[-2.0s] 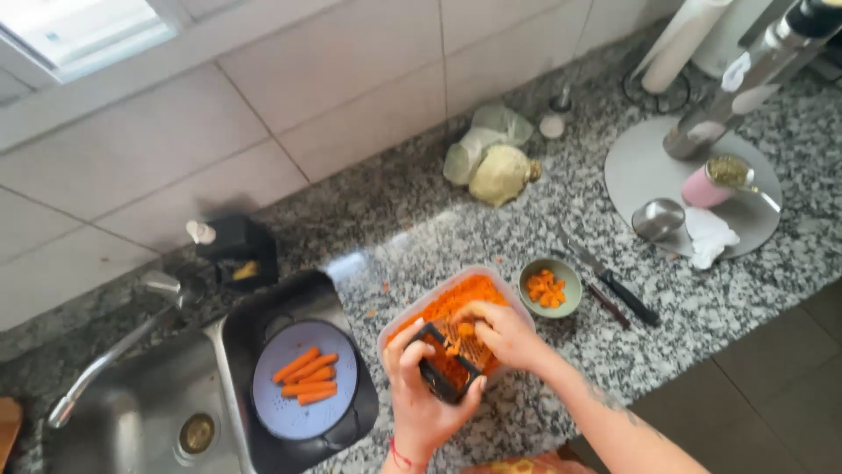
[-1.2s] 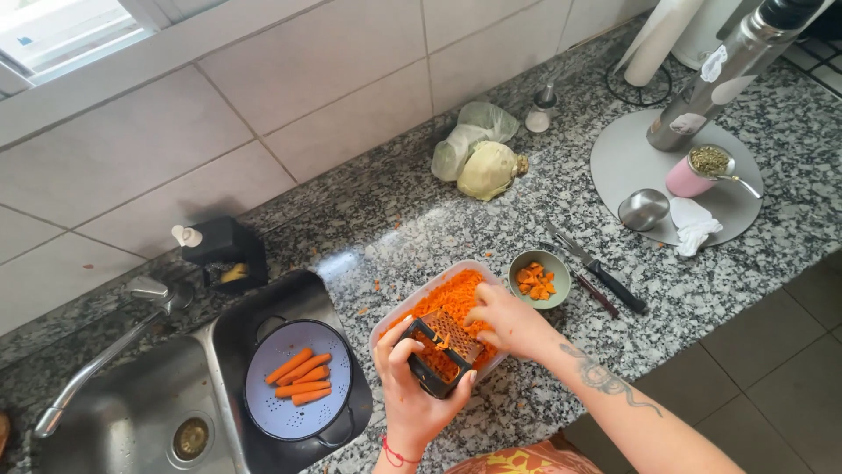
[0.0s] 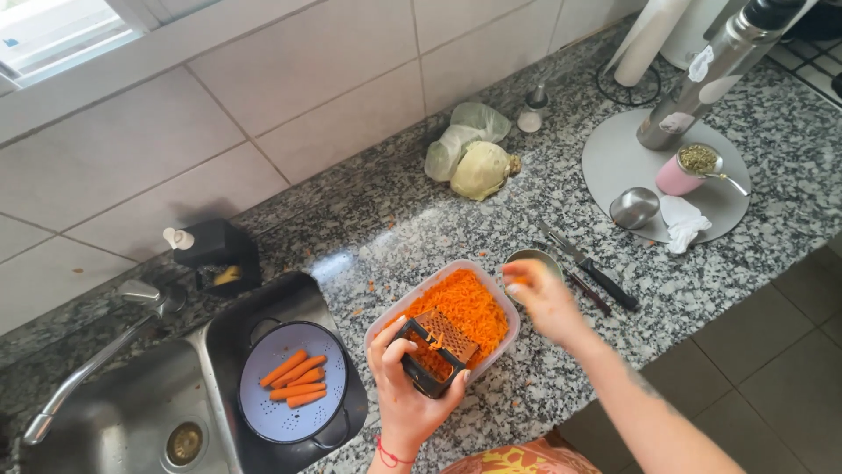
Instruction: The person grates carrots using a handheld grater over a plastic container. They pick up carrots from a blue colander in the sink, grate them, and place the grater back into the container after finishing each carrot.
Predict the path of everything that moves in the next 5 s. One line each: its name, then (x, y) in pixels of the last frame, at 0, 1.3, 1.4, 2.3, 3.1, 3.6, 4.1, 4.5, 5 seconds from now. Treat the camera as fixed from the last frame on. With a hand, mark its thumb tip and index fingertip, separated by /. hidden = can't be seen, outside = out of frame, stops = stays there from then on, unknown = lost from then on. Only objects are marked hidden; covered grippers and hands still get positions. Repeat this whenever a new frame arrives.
small carrot stub: (518, 279) (446, 332) (444, 334) (446, 334) hidden hidden hidden hidden hidden
right hand: (511, 284)/(500, 269) (443, 321)/(456, 332) (442, 324)/(455, 337) (442, 323)/(459, 334) (431, 316)/(452, 332) (434, 314)/(458, 335) stops

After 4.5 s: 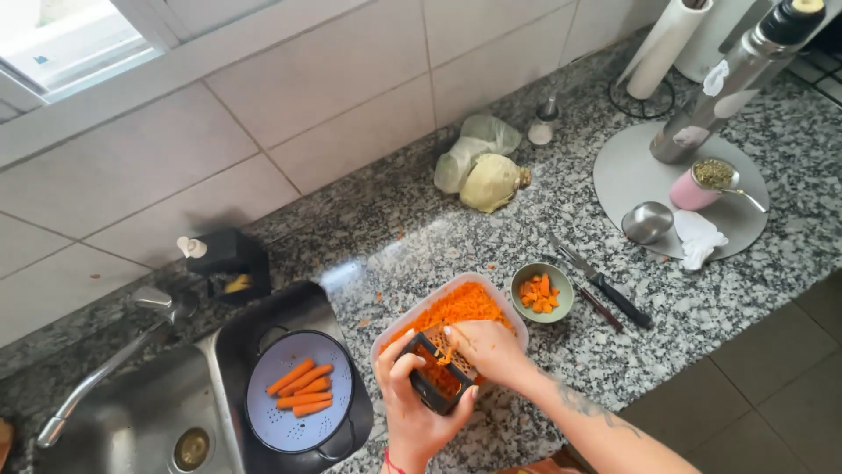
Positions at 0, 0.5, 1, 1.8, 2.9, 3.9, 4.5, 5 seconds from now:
box grater with black handle: (439, 369) (441, 369) (439, 365) (439, 368) (378, 382) (370, 394) (414, 366) (428, 356)
small carrot stub: hidden hidden (469, 347) (483, 331) hidden hidden hidden hidden
left hand: (470, 384)/(426, 359) (472, 383)/(428, 361) (478, 396)/(422, 346) (289, 448)/(263, 429) (398, 432)/(330, 355) (396, 442)/(313, 376) (438, 414)/(369, 348) (441, 440)/(345, 343)
right hand: (445, 327)/(467, 351) (448, 329)/(463, 349) (469, 351)/(465, 342) (480, 338)/(474, 330) (453, 390)/(432, 350) (482, 354)/(465, 330) (486, 343)/(454, 325) (470, 335)/(464, 328)

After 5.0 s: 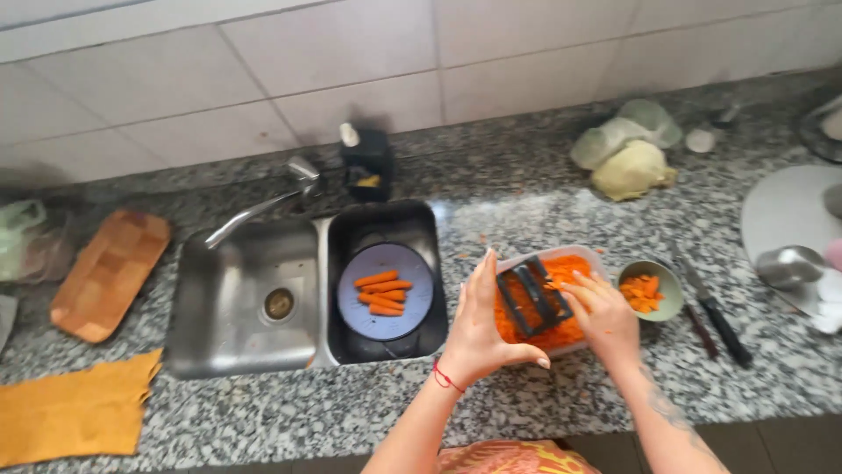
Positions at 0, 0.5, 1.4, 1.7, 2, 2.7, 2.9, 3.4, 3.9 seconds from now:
box grater with black handle: (533, 298) (533, 298) (562, 294) (585, 295) (610, 309) (573, 299) (572, 299) (561, 290) (560, 293)
peeled carrot: (378, 278) (386, 276) (542, 251) (545, 270) (607, 288) (611, 291) (590, 293) (582, 279) (577, 289)
left hand: (544, 359)/(487, 251) (370, 279)/(376, 277) (527, 266)/(523, 245) (529, 286)/(524, 266) (602, 298)/(606, 285) (592, 312)/(567, 287) (579, 309)/(558, 293) (569, 303)/(551, 288) (571, 302)/(551, 289)
right hand: (569, 298)/(565, 289) (567, 296)/(555, 266) (554, 292)/(544, 273) (578, 274)/(567, 270) (621, 278)/(590, 268) (603, 269)/(602, 290) (583, 275)/(595, 294) (577, 267)/(588, 288) (573, 266)/(585, 287)

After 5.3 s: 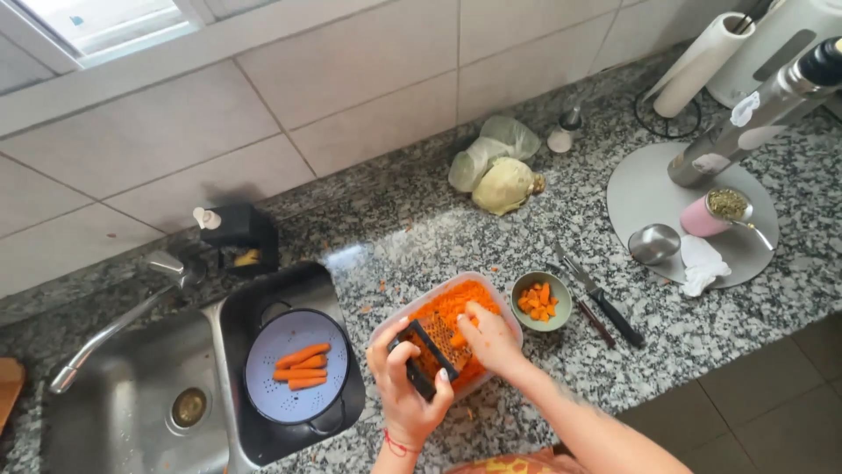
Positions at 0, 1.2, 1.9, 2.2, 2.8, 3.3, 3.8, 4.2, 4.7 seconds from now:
right hand: (458, 317)/(475, 333) (448, 314)/(461, 331) (447, 320)/(448, 326) (448, 320)/(450, 326) (451, 322)/(452, 333) (448, 324)/(451, 335) (439, 331)/(441, 334) (443, 324)/(451, 332) (447, 330)/(445, 324)

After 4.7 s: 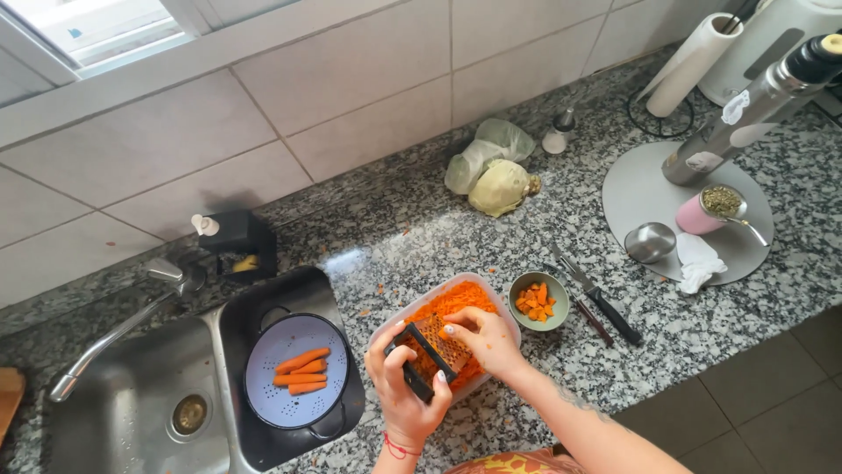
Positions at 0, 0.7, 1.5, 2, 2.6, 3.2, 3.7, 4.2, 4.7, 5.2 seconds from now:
peeled carrot: (449, 330) (444, 338) (445, 343) hidden hidden hidden hidden hidden (459, 350) (466, 368)
right hand: (444, 329)/(443, 323) (443, 335)/(441, 333) (445, 337)/(450, 344) (439, 325)/(458, 345) (437, 321)/(458, 345) (433, 323)/(453, 347) (435, 327)/(457, 352) (442, 333)/(462, 357) (454, 343)/(461, 351) (470, 366)/(458, 355)

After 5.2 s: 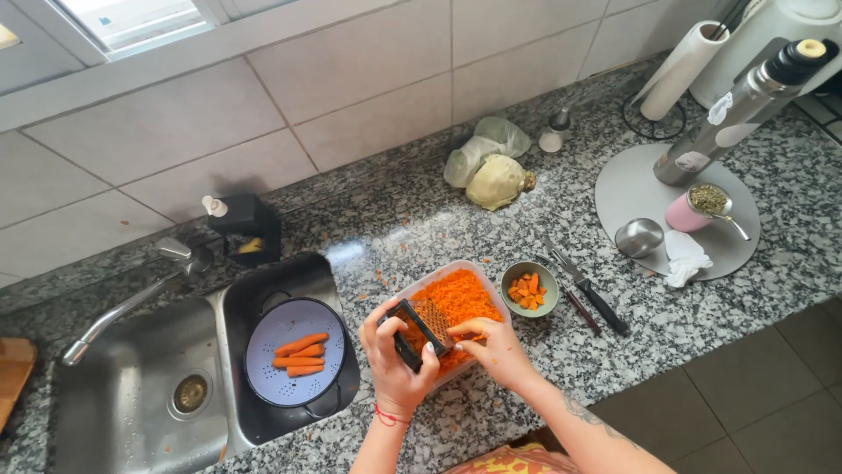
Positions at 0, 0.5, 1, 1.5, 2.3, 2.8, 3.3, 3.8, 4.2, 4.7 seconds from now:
peeled carrot: (455, 342) (445, 327) hidden hidden hidden hidden hidden hidden hidden hidden
peeled carrot: (301, 344) (301, 344) (301, 344) (301, 344) (301, 344) (301, 344) (301, 344) (314, 344) (289, 268) (467, 296)
left hand: (425, 342)/(407, 329) (423, 346)/(404, 335) (421, 340)/(404, 330) (422, 338)/(404, 328) (421, 336)/(404, 327) (426, 335)/(407, 320) (288, 321)/(277, 313) (303, 349)/(308, 345) (297, 279)/(281, 265) (425, 327)/(399, 284)
right hand: (459, 340)/(448, 331) (439, 322)/(440, 325) (436, 312)/(448, 323) (435, 312)/(446, 325) (437, 314)/(449, 327) (451, 307)/(461, 320) (496, 297)/(486, 290) (492, 291)/(482, 273) (440, 269)/(432, 257) (473, 281)/(478, 288)

